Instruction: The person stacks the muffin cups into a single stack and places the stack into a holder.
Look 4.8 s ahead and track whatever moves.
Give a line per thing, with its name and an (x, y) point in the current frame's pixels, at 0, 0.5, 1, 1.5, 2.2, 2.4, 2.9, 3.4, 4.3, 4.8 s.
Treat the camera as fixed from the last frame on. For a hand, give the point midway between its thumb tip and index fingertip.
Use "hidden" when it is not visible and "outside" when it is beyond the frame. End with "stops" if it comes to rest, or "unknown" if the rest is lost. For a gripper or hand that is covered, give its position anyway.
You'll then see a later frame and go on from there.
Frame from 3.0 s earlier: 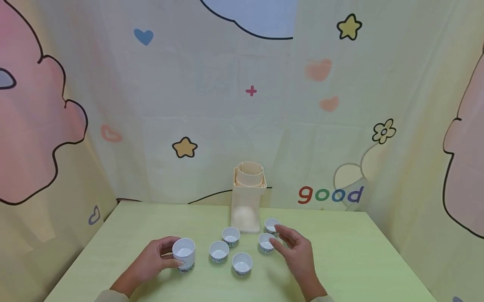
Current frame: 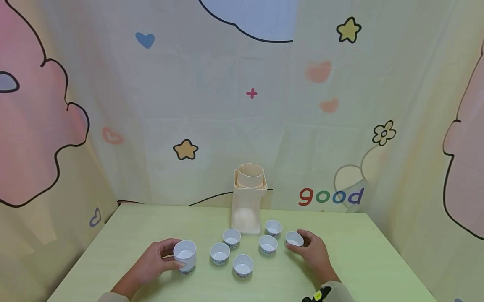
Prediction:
white patterned muffin cup: (294, 241) (294, 242) (286, 243) (279, 244) (270, 244) (267, 245) (255, 245) (240, 248) (213, 247) (204, 245)
right hand: (290, 233) (290, 234) (282, 234) (275, 235) (267, 235) (264, 235) (253, 237) (241, 239) (217, 239) (208, 236)

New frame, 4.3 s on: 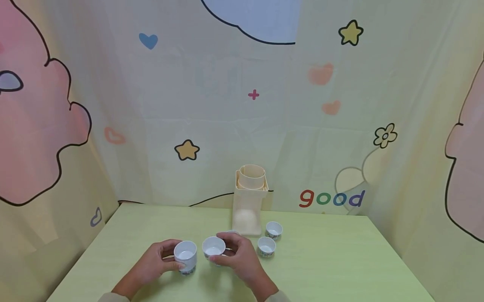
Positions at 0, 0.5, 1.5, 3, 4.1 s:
white patterned muffin cup: (214, 248) (204, 245) (187, 243) (185, 251) (185, 251)
right hand: (218, 240) (208, 237) (194, 235) (192, 242) (201, 242)

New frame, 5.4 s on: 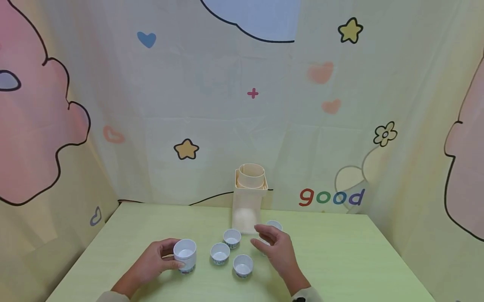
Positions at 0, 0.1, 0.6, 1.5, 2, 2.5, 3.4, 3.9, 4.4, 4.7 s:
white patterned muffin cup: (274, 225) (274, 225) (274, 225) (274, 225) (273, 228) (274, 228) (277, 227) (274, 226) (267, 229) (264, 232)
right hand: (255, 227) (262, 225) (277, 219) (276, 219) (274, 221) (273, 222) (277, 220) (273, 219) (267, 222) (263, 224)

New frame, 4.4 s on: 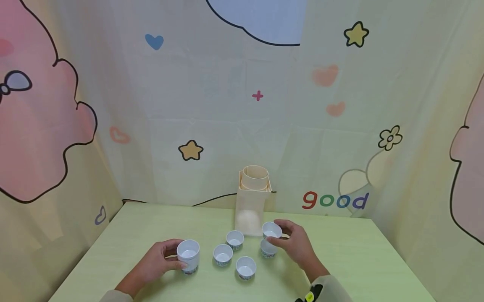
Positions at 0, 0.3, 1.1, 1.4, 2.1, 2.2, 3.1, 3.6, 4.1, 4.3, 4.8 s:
white patterned muffin cup: (271, 232) (268, 234) (254, 239) (248, 242) (231, 247) (229, 247) (212, 244) (204, 243) (195, 242) (191, 241) (188, 245)
right hand: (270, 224) (266, 226) (254, 231) (249, 235) (235, 239) (233, 239) (217, 236) (210, 235) (202, 234) (199, 233) (196, 236)

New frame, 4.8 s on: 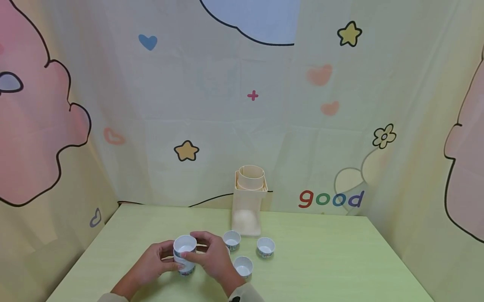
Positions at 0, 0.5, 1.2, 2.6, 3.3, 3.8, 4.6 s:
right hand: (192, 237) (192, 241) (194, 242) (256, 229) (265, 233) (265, 238) (265, 240)

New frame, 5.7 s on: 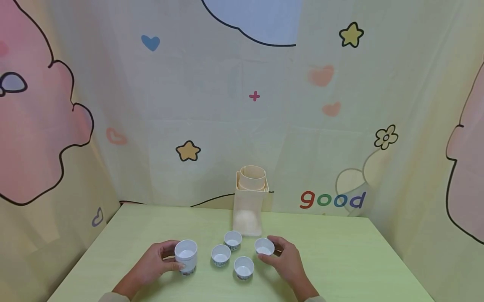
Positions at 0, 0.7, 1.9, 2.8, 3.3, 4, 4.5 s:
white patterned muffin cup: (264, 247) (260, 248) (242, 247) (222, 245) (210, 243) (196, 241) (188, 242)
right hand: (263, 240) (259, 239) (243, 239) (225, 237) (215, 235) (202, 232) (195, 233)

